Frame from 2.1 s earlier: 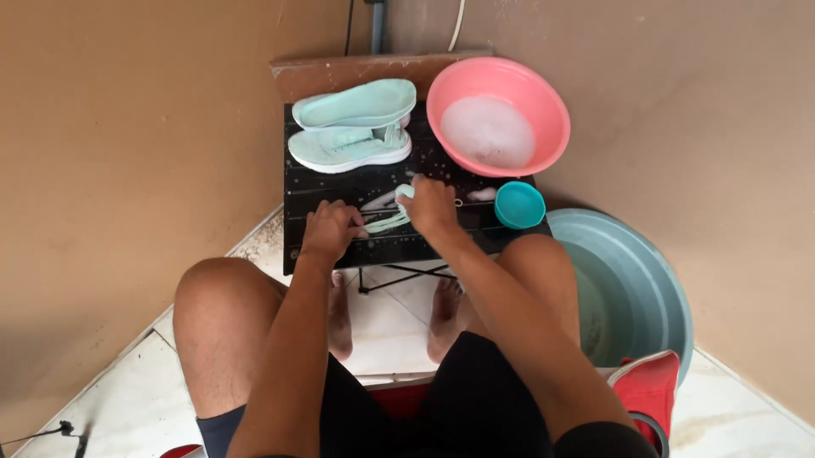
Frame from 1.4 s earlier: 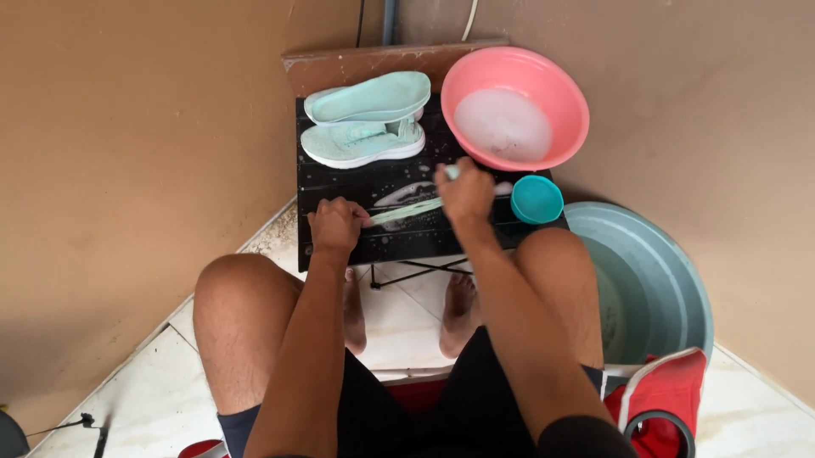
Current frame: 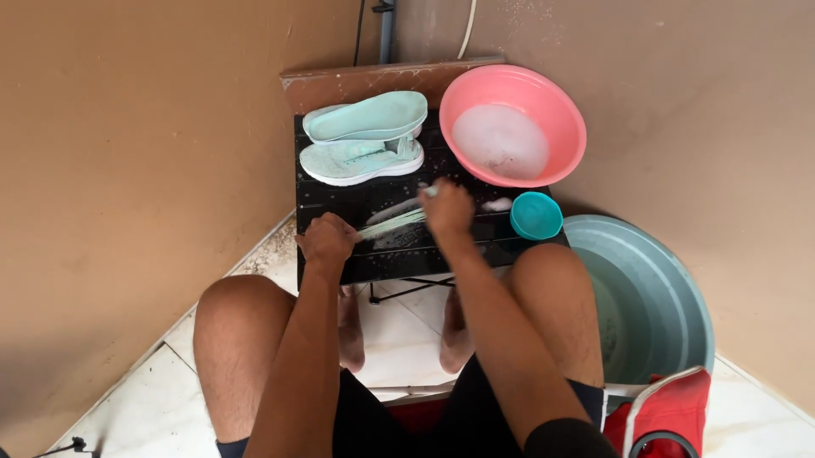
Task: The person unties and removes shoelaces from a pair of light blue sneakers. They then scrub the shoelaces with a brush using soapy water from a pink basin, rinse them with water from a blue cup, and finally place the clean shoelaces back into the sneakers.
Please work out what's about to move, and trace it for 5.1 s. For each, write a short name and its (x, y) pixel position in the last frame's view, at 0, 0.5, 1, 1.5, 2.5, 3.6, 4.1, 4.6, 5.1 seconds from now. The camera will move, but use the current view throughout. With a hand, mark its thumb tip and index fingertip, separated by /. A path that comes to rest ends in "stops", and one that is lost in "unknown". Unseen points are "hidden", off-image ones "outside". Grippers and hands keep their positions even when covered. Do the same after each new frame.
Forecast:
bundle of pale mint shoelaces: (379, 228) (375, 228) (371, 228) (367, 228) (422, 210) (415, 207) (405, 211) (418, 208) (373, 226)
small mint scrub brush: (432, 193) (420, 196) (403, 203) (383, 211) (369, 218) (360, 218) (354, 223) (367, 218) (389, 194)
left hand: (351, 234)/(350, 238) (347, 229)/(348, 235) (346, 234)/(342, 235) (352, 232)/(333, 227) (352, 230)/(342, 232) (343, 223)/(333, 226) (341, 230)/(336, 234) (347, 229)/(341, 233) (349, 229)/(346, 236)
right hand: (420, 192)/(436, 196) (410, 196)/(427, 196) (391, 206)/(404, 203) (373, 212)/(386, 210) (359, 219)/(370, 219) (352, 219)/(363, 217) (345, 223)/(354, 219) (354, 208)/(365, 205) (378, 193)/(391, 192)

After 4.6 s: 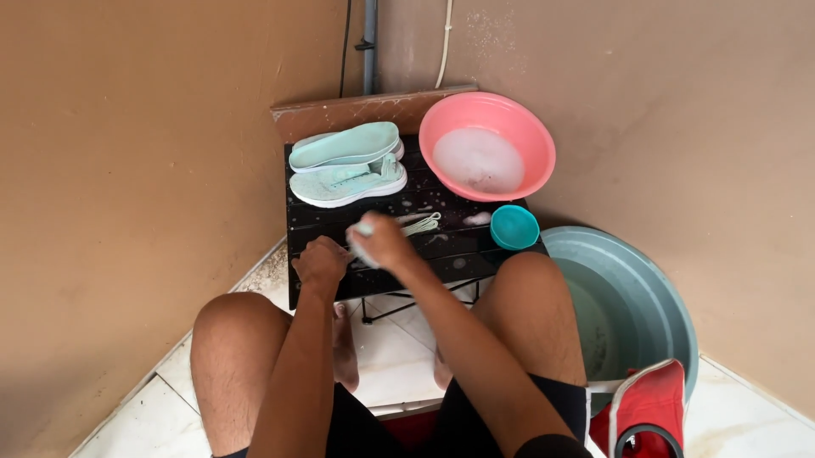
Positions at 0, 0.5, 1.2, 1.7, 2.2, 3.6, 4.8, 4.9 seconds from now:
bundle of pale mint shoelaces: (410, 230) (368, 249) (382, 243) (367, 252) (363, 252) (377, 261) stops
small mint scrub brush: (362, 242) (382, 217) (466, 150) (474, 178) (477, 175) (477, 175) (388, 238) (388, 244)
left hand: (343, 253)/(337, 257) (345, 253)/(342, 260) (355, 258)/(343, 254) (424, 235)/(411, 222) (419, 233)/(407, 234) (327, 236)/(327, 238) (377, 259)/(376, 261) (373, 260)/(370, 264)
right hand: (349, 233)/(359, 229) (372, 217)/(383, 215) (458, 144)/(472, 149) (470, 159)/(487, 160) (434, 199)/(442, 207) (421, 254)/(419, 244) (377, 238)/(391, 238) (380, 245)/(388, 242)

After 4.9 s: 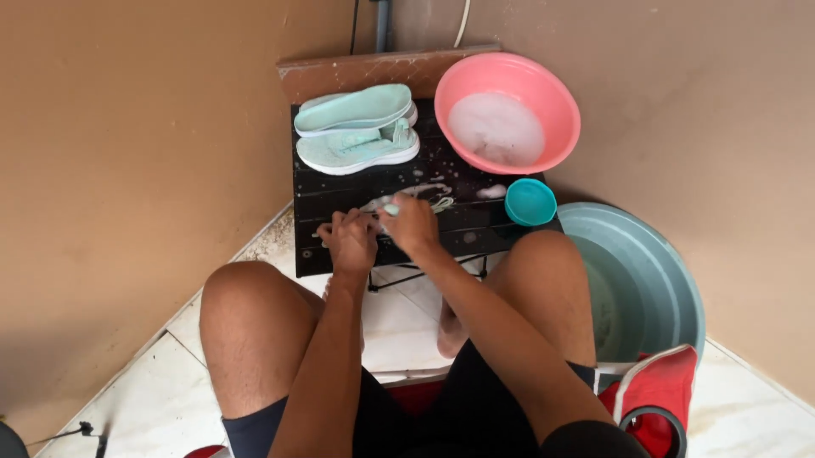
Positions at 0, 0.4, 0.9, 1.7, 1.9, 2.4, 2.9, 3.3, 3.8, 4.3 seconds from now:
bundle of pale mint shoelaces: (376, 223) (373, 222) (425, 208) (382, 219) (426, 204) (420, 206) (412, 197) (365, 208) (379, 217) (381, 221)
small mint scrub brush: (391, 211) (387, 213) (379, 219) (402, 192) (373, 209) (366, 214) (361, 214) (398, 185) (417, 177) (422, 171)
left hand: (375, 226)/(372, 231) (373, 227)/(370, 232) (365, 232)/(360, 235) (362, 219)/(360, 230) (353, 221)/(354, 230) (351, 216)/(348, 227) (350, 215)/(342, 226) (351, 218)/(346, 222) (361, 230)/(360, 231) (361, 236)/(361, 235)
right hand: (382, 212)/(391, 209) (377, 205)/(388, 201) (368, 216)/(377, 216) (384, 187)/(402, 193) (359, 203)/(372, 209) (355, 207)/(364, 215) (350, 210)/(362, 215) (384, 179)/(399, 189) (414, 174)/(426, 178) (414, 167)/(427, 170)

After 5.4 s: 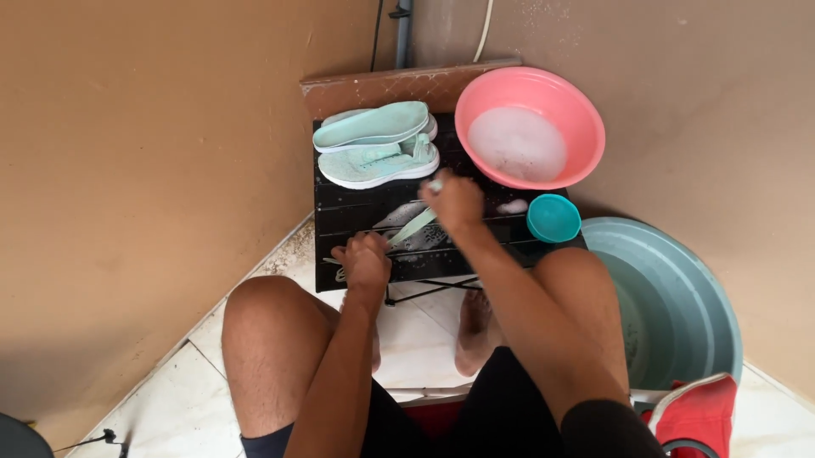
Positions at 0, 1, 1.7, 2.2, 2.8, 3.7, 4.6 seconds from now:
small mint scrub brush: (434, 187) (398, 213) (431, 193) (443, 183) (518, 164) (519, 153) (519, 153)
right hand: (421, 185)/(439, 190) (385, 212)/(397, 215) (420, 193)/(434, 190) (435, 184)/(448, 176) (507, 136)/(529, 132) (439, 216)/(446, 213) (446, 237)/(438, 234)

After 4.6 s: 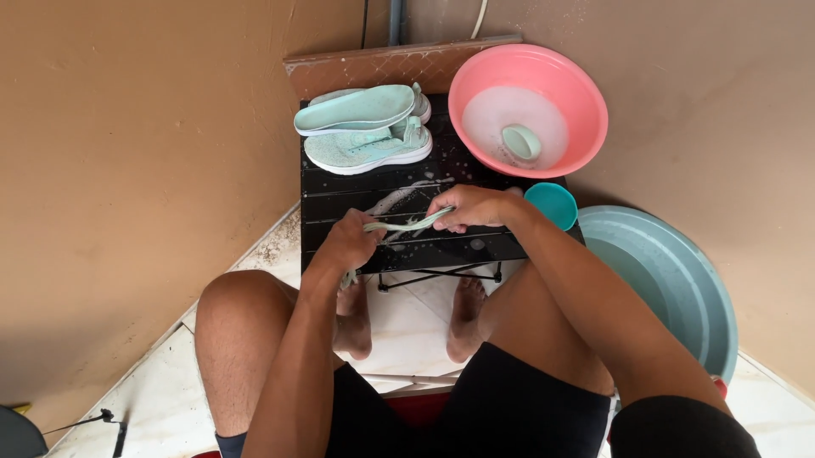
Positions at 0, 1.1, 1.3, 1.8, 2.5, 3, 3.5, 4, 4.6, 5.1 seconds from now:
bundle of pale mint shoelaces: (395, 228) (397, 222) (393, 221) (397, 223) (390, 229) (430, 200) (430, 201) (391, 225) stops
small mint scrub brush: (520, 141) (520, 141) (520, 141) (512, 131) (390, 214) (380, 213) (388, 218) (406, 205) (442, 183) (448, 182)
left hand: (381, 230)/(370, 225) (387, 228)/(374, 233) (383, 230)/(361, 223) (378, 237)/(372, 236) (380, 231)/(379, 233) (373, 232)/(374, 239) stops
right hand: (439, 227)/(430, 224) (442, 186)/(463, 182) (522, 106)/(530, 106) (505, 120)/(510, 116) (381, 211)/(393, 207) (370, 212)/(381, 211) (376, 222)/(385, 215) (394, 208)/(401, 204) (436, 178)/(451, 174) (444, 175)/(459, 176)

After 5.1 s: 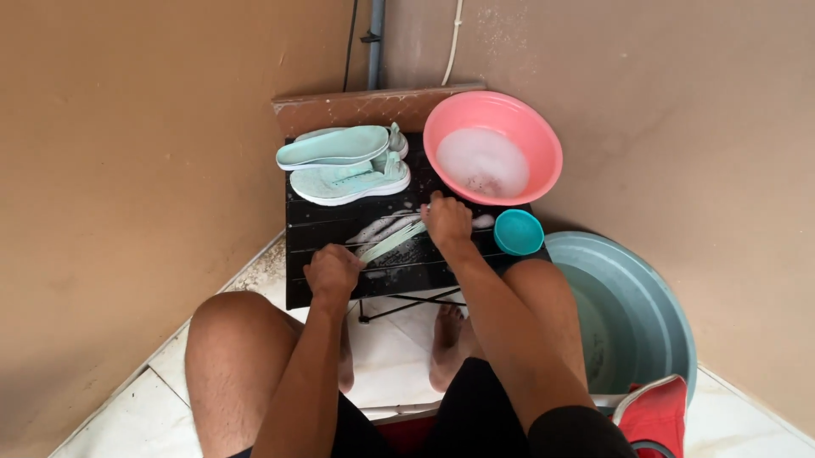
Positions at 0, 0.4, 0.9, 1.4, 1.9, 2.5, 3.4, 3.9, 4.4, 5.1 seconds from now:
small mint scrub brush: (427, 210) (410, 213) (415, 209) (423, 209) (427, 212) (410, 209) (423, 204) (419, 207) (405, 214) (417, 205)
right hand: (422, 204)/(436, 206) (407, 213)/(421, 212) (413, 206)/(428, 204) (419, 207)/(433, 208) (425, 207)/(438, 207) (398, 210)/(413, 206) (416, 205)/(431, 206) (413, 207)/(427, 203) (398, 215)/(410, 215) (406, 197)/(417, 197)

